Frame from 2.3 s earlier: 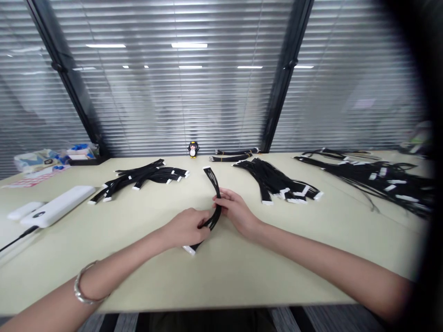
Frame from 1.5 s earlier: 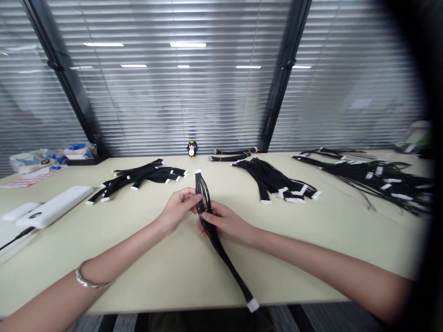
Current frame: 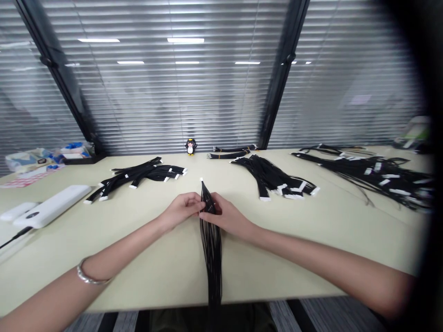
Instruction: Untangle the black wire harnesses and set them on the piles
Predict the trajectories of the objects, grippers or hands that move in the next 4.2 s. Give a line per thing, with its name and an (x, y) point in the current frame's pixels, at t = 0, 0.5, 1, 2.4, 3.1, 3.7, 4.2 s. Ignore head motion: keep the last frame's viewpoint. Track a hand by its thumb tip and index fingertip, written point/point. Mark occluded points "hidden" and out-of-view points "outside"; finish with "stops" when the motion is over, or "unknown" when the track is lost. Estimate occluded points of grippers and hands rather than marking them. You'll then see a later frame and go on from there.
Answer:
black wire harness with white connectors: (213, 249) (215, 249) (216, 249) (226, 244) (222, 246) (226, 243) (234, 243)
right hand: (203, 213)/(205, 204) (203, 213)/(204, 207) (207, 209)/(207, 199) (207, 208)/(208, 209) (207, 206)/(205, 207) stops

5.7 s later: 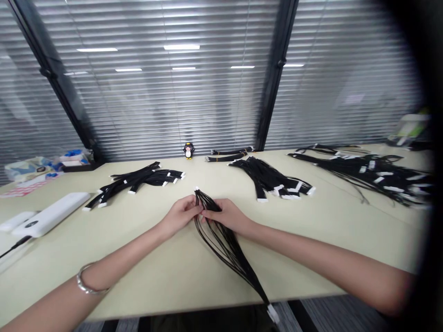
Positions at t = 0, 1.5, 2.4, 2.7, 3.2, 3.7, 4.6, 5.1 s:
left hand: (205, 206)/(205, 209) (203, 213)/(202, 214) (203, 202)/(194, 210) (205, 203)/(202, 206) (203, 204)/(203, 204) (203, 204)/(201, 205) stops
right hand: (205, 212)/(204, 217) (209, 205)/(209, 203) (206, 207)/(211, 212) (205, 204)/(206, 211) (205, 205)/(205, 211) (206, 208)/(207, 211) (205, 209)/(204, 212) (204, 212)/(204, 214)

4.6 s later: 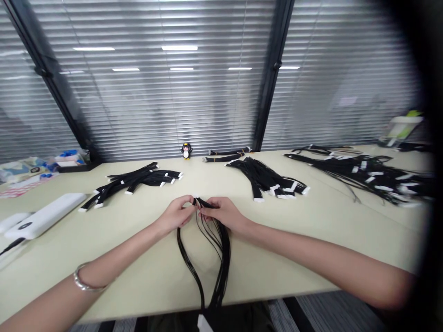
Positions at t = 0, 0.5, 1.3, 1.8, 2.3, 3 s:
right hand: (202, 209)/(202, 212) (201, 212)/(202, 214) (202, 208)/(200, 210) (203, 209)/(210, 204) (203, 211)/(207, 206) (203, 211)/(203, 212)

